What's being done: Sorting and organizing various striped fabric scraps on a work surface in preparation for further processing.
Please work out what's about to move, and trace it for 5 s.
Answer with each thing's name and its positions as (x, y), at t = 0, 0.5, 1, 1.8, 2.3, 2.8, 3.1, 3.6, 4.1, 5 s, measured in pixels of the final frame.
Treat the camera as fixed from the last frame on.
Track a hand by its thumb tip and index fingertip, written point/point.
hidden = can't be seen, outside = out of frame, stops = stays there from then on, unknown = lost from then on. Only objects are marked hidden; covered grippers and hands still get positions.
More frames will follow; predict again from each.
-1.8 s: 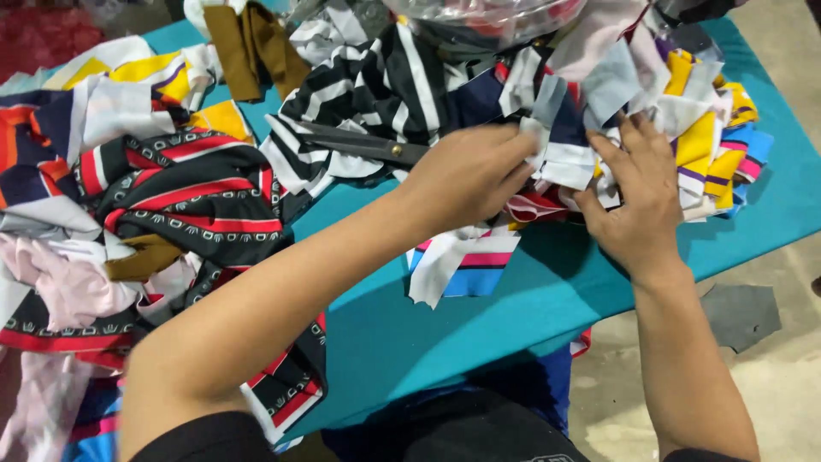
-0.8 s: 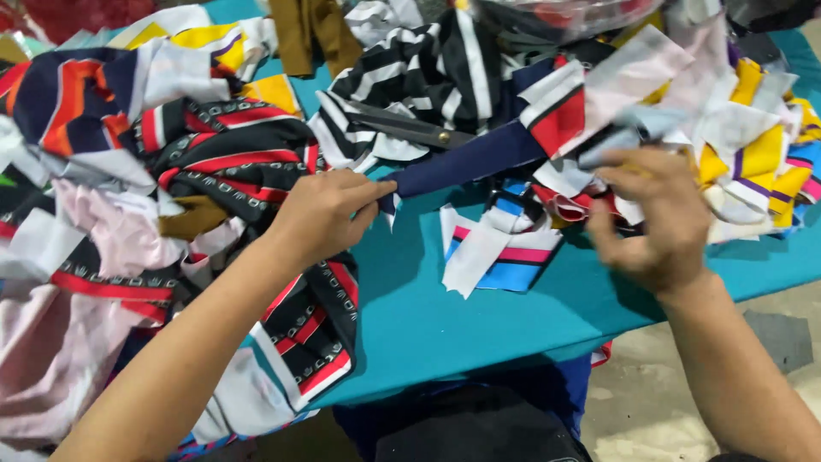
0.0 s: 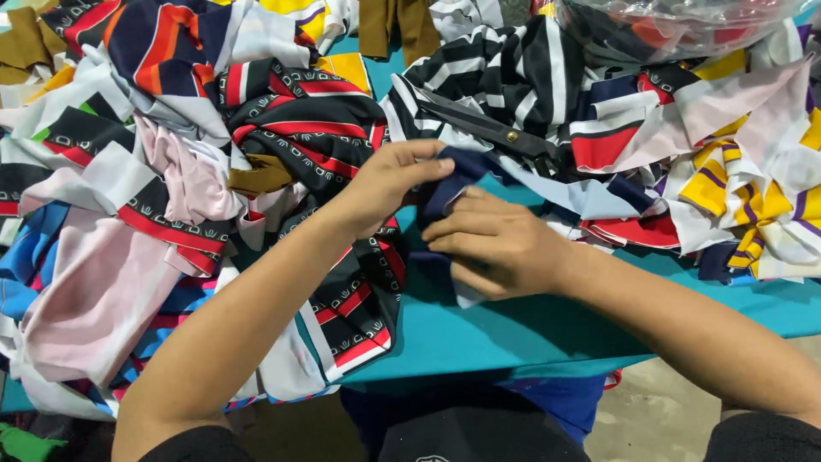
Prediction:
navy fabric strip with pale blue back: (459, 177) (437, 197) (526, 179) (453, 219) (540, 161) (473, 199) (472, 201) (476, 198) (475, 214) (407, 132)
left hand: (452, 164)/(465, 162) (439, 178)/(443, 125) (476, 222)/(485, 223) (425, 170)/(425, 137) (380, 140)/(388, 88) (432, 180)/(455, 176) (428, 175)/(444, 130) (453, 181)/(462, 150) (474, 198)/(475, 192) (311, 87)/(333, 93)
right hand: (442, 255)/(428, 254) (491, 160)/(458, 193) (531, 155)/(525, 102) (469, 212)/(458, 212) (575, 134)/(558, 130) (488, 218)/(469, 177) (487, 217)/(471, 206) (487, 226)/(459, 184) (458, 224)/(435, 189) (493, 197)/(495, 201)

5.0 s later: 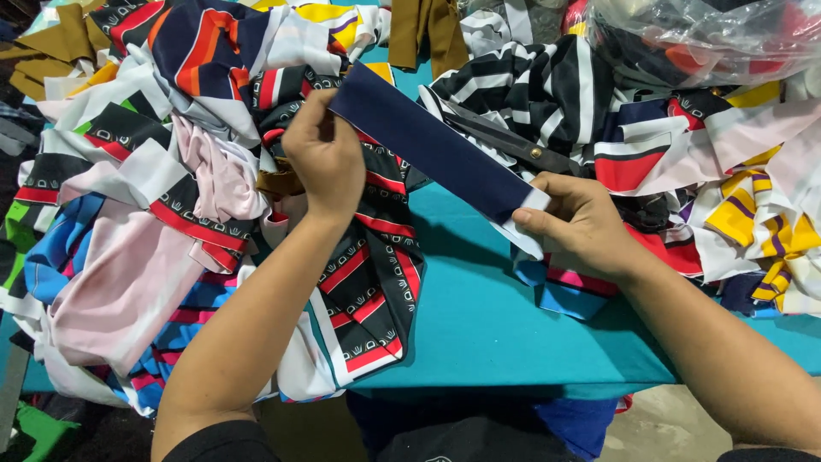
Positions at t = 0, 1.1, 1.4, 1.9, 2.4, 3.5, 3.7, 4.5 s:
navy fabric strip with pale blue back: (430, 145) (480, 248) (420, 252) (405, 233) (398, 216) (438, 211) (452, 248) (481, 219)
left hand: (339, 97)/(360, 104) (478, 236)/(472, 247) (402, 244)/(397, 244) (391, 228)/(387, 230) (384, 192)/(383, 208) (442, 186)/(448, 198) (474, 227)/(479, 238) (498, 211)/(491, 207)
right hand: (511, 214)/(512, 217) (504, 252)/(496, 254) (501, 247)/(491, 241) (510, 210)/(496, 209) (522, 181)/(512, 181) (543, 173)/(536, 181) (522, 196)/(517, 205) (504, 214)/(490, 223)

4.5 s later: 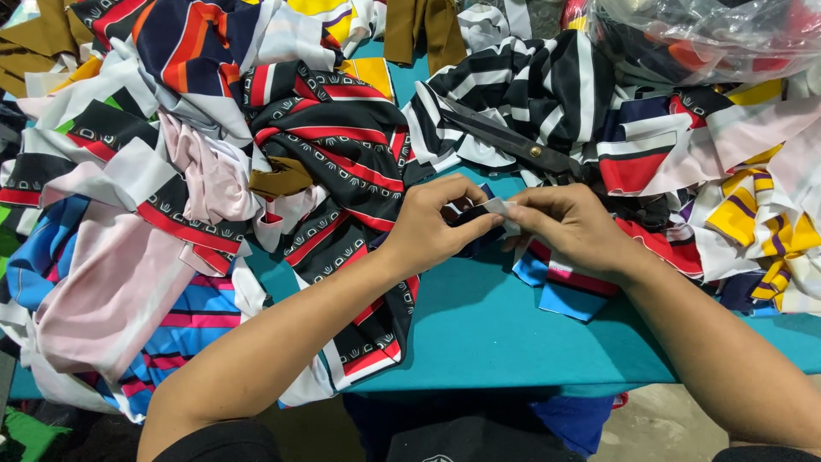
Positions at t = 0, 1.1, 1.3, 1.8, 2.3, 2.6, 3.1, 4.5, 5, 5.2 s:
navy fabric strip with pale blue back: (481, 221) (530, 182) (534, 174) (484, 191) (489, 190) (516, 196) (574, 167) (515, 200) (496, 206) (484, 225)
left hand: (499, 212)/(491, 208) (483, 210)/(482, 200) (445, 208)/(430, 219) (361, 224)/(363, 223) (372, 207)/(343, 166) (409, 251)/(406, 222) (486, 234)/(532, 225) (465, 225)/(478, 213) (460, 208)/(460, 204) (465, 232)/(468, 230)
right hand: (505, 215)/(490, 225) (631, 142)/(619, 154) (663, 110)/(656, 124) (612, 155)/(607, 166) (613, 151)/(611, 155) (630, 132)/(623, 141) (658, 116)/(663, 123) (575, 133)/(584, 149) (441, 255)/(454, 250) (502, 188)/(511, 191)

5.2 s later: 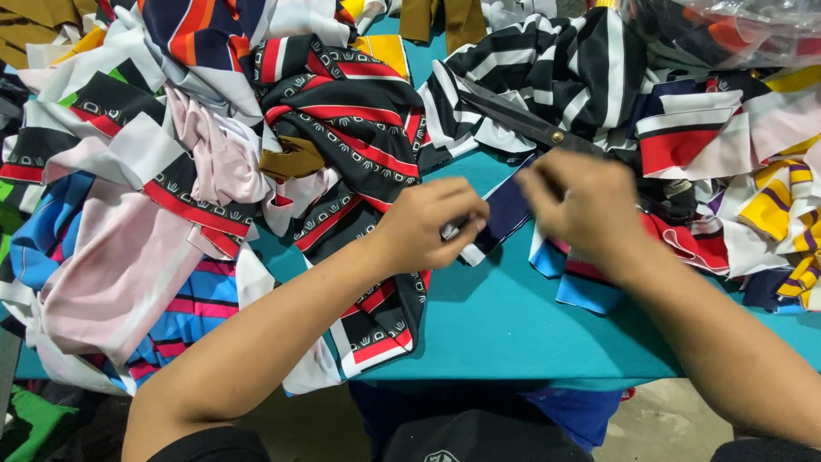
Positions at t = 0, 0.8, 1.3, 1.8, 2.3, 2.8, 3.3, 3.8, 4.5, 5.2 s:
navy fabric strip with pale blue back: (503, 212) (508, 207) (506, 205) (514, 203) (506, 212) (489, 216) (494, 223) (483, 221) (486, 218) (494, 213)
left hand: (483, 219)/(486, 216) (465, 238)/(475, 236) (483, 227)/(472, 211) (483, 215)/(487, 214) (486, 227)/(485, 228) (473, 220)/(474, 224) (506, 227)/(519, 162) (483, 211)/(491, 193) (484, 202)/(485, 189) (492, 207)/(490, 171)
right hand: (522, 174)/(530, 177) (542, 171)/(548, 164) (544, 170)/(550, 162) (551, 155)/(552, 153) (524, 187)/(527, 182) (487, 224)/(488, 216) (520, 199)/(528, 188) (502, 204)/(500, 189) (496, 225)/(484, 198) (501, 214)/(485, 196)

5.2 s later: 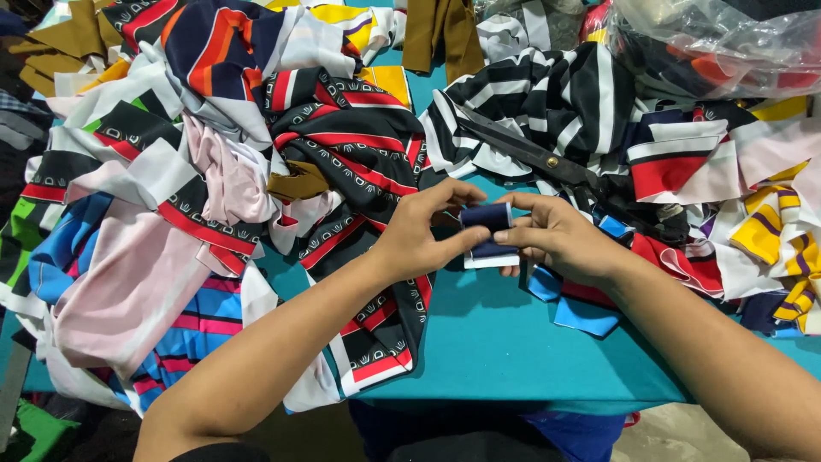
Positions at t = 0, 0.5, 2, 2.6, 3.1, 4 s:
navy fabric strip with pale blue back: (489, 235) (484, 237) (488, 233) (485, 223) (487, 225) (508, 212)
left hand: (486, 230)/(485, 196) (478, 223)/(477, 213) (473, 221)/(481, 217) (478, 223)/(485, 214) (483, 229)/(483, 215) (503, 217)/(505, 206)
right hand: (496, 236)/(481, 219) (493, 241)/(478, 217) (506, 206)/(484, 222) (499, 230)/(488, 210) (505, 226)/(487, 220) (513, 218)/(504, 194)

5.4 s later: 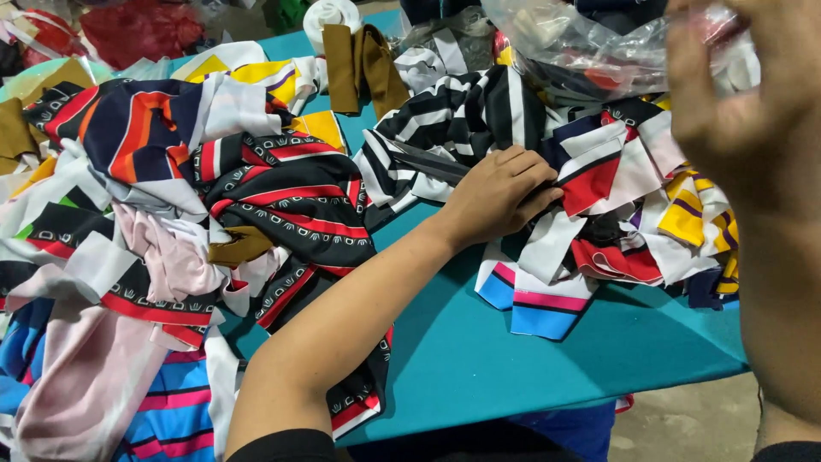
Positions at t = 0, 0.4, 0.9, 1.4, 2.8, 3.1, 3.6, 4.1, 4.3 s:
red, black and white fabric strip with pink back: (616, 167) (610, 170) (591, 176) (491, 209) (467, 260) (459, 270) (459, 256) (433, 260) (434, 276)
left hand: (558, 194)/(550, 183) (548, 193)/(547, 181) (534, 191)/(524, 195) (350, 229)/(357, 243) (426, 267)/(427, 218) (423, 254)/(435, 249) (429, 255)/(423, 258) (410, 242)/(427, 224) (408, 251)/(435, 229)
right hand: (675, 46)/(675, 46) (631, 192)/(628, 149) (556, 199)/(575, 137) (536, 201)/(538, 159) (464, 239)/(442, 232) (450, 280)/(427, 270) (451, 273)/(426, 255) (443, 279)/(434, 234) (425, 287)/(427, 287)

